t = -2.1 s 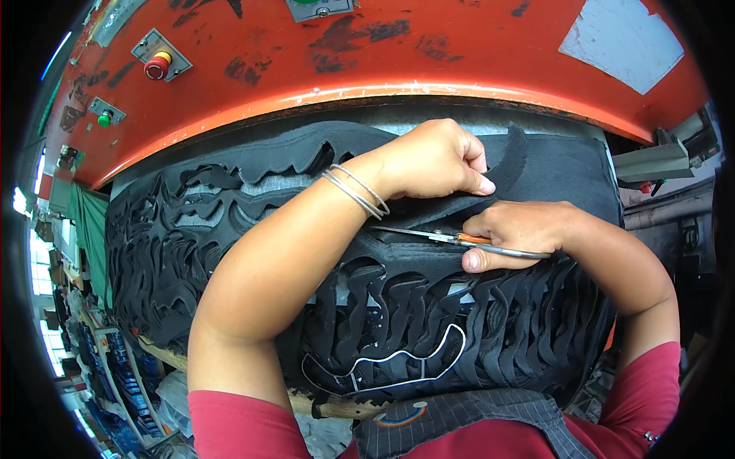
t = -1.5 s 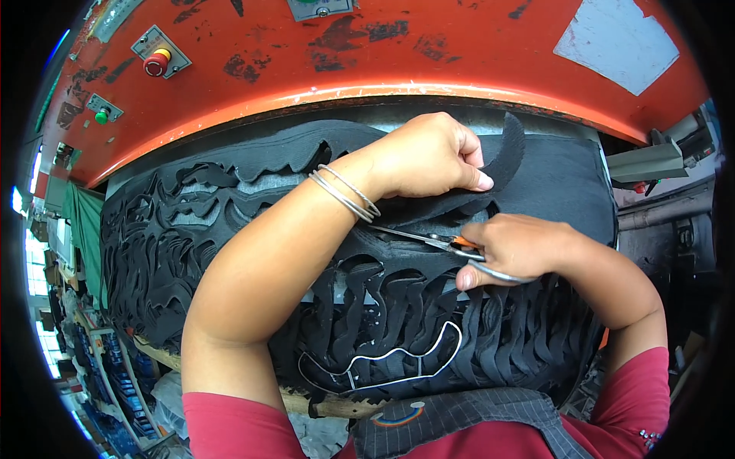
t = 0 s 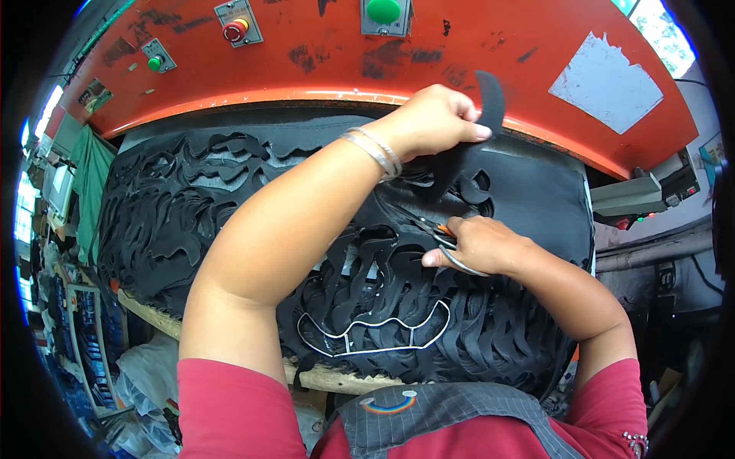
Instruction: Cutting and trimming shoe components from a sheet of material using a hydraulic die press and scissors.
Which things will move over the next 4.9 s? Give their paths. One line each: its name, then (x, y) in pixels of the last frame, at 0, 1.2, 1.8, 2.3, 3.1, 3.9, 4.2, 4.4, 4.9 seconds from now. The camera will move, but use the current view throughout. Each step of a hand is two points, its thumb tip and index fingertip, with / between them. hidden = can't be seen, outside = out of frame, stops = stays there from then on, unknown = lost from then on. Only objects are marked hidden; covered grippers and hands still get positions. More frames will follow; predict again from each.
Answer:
orange-handled scissors: (436, 231) (467, 230) (459, 234) (464, 227) (476, 200) hidden hidden hidden hidden
curved black fabric piece: (473, 143) (439, 286) hidden hidden hidden (119, 433) (123, 334) (159, 272) (166, 238)
left hand: (484, 135)/(469, 138) (429, 290)/(423, 284) (431, 284)/(427, 281) (444, 272)/(438, 267) (436, 270)/(426, 266) (152, 448)/(137, 442) (124, 352)/(114, 343) (157, 290)/(148, 271) (159, 256)/(163, 234)
right hand: (423, 262)/(455, 241) (465, 248)/(490, 246) (457, 279)/(488, 229) (465, 273)/(486, 228) (487, 249)/(498, 198) unknown

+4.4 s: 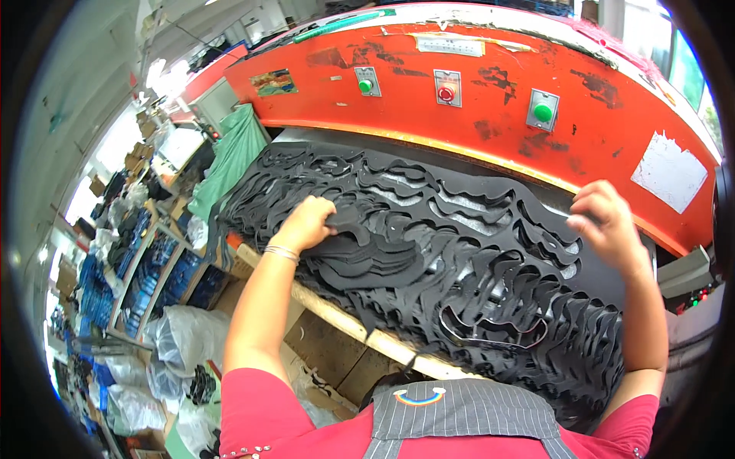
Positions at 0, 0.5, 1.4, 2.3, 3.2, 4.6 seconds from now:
curved black fabric piece: (342, 218) (344, 203) (300, 190) (356, 225) (260, 163) hidden
stack of black cut pieces: (362, 257) (362, 257) (362, 257) (336, 246) (341, 226) (352, 222)
left hand: (330, 231)/(334, 213) (330, 213)/(339, 200) (308, 201)/(315, 179) (335, 240)/(354, 207) (279, 180)/(271, 136) (338, 246)/(350, 206)
right hand: (571, 224)/(579, 213) (389, 287)/(398, 272) (368, 275)/(371, 222) (370, 266)/(375, 224) (360, 246)/(356, 216) (340, 213)/(337, 207)

